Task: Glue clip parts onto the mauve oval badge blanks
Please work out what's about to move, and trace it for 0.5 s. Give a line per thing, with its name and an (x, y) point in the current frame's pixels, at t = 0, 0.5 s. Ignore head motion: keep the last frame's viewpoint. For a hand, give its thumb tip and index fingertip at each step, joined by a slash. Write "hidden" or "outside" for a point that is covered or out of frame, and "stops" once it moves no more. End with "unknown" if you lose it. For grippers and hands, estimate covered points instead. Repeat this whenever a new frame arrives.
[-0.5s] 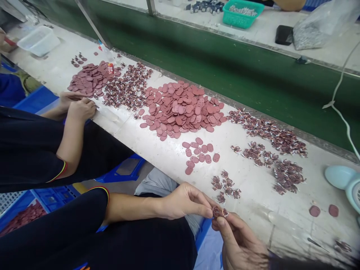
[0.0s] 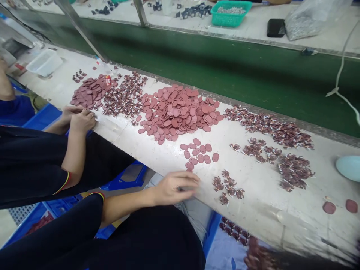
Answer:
left hand: (196, 195)/(201, 190) (187, 178)/(188, 179)

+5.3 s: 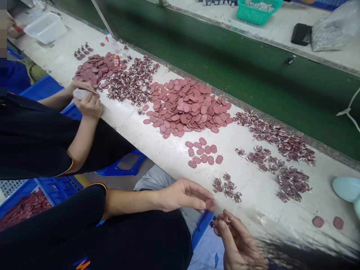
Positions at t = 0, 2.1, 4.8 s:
mauve oval badge blank: (210, 203) (253, 269) hidden
mauve oval badge blank: (192, 164) (192, 164) (217, 214)
metal clip part: (222, 220) (251, 266) hidden
left hand: (207, 209)/(214, 199) (189, 174)/(190, 173) (213, 214)/(221, 209)
right hand: (217, 221)/(224, 211) (253, 264)/(253, 269) unknown

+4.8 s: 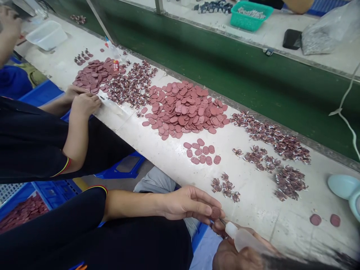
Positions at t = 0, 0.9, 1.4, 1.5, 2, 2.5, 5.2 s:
mauve oval badge blank: (215, 213) (213, 206) (210, 201) (209, 203) (211, 208) (216, 213) hidden
metal clip part: hidden hidden (235, 196) (235, 196) (234, 201) (221, 222) hidden
left hand: (212, 213)/(220, 208) (211, 206)/(218, 203) (207, 199)/(213, 200) (207, 201)/(214, 201) (210, 208)/(216, 205) (212, 218)/(219, 207) (195, 183)/(191, 177)

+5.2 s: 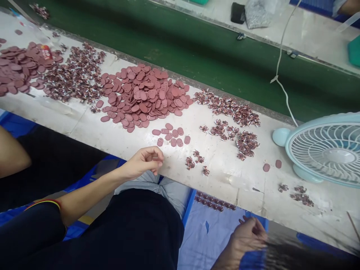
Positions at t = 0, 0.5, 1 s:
clear glue bottle: (237, 182) (238, 183) (201, 200)
left hand: (165, 165)/(161, 161) (180, 177)/(183, 176) (188, 186)/(186, 185)
right hand: (246, 211)/(244, 212) (245, 186)/(244, 185) (218, 198)/(196, 191)

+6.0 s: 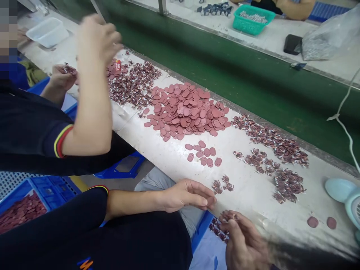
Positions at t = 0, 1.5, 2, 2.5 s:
mauve oval badge blank: (211, 201) hidden hidden (245, 266)
metal clip part: (227, 218) hidden hidden (245, 264)
left hand: (210, 205)/(214, 197) (195, 164)/(198, 162) (189, 149)/(190, 144) (187, 157)/(188, 152)

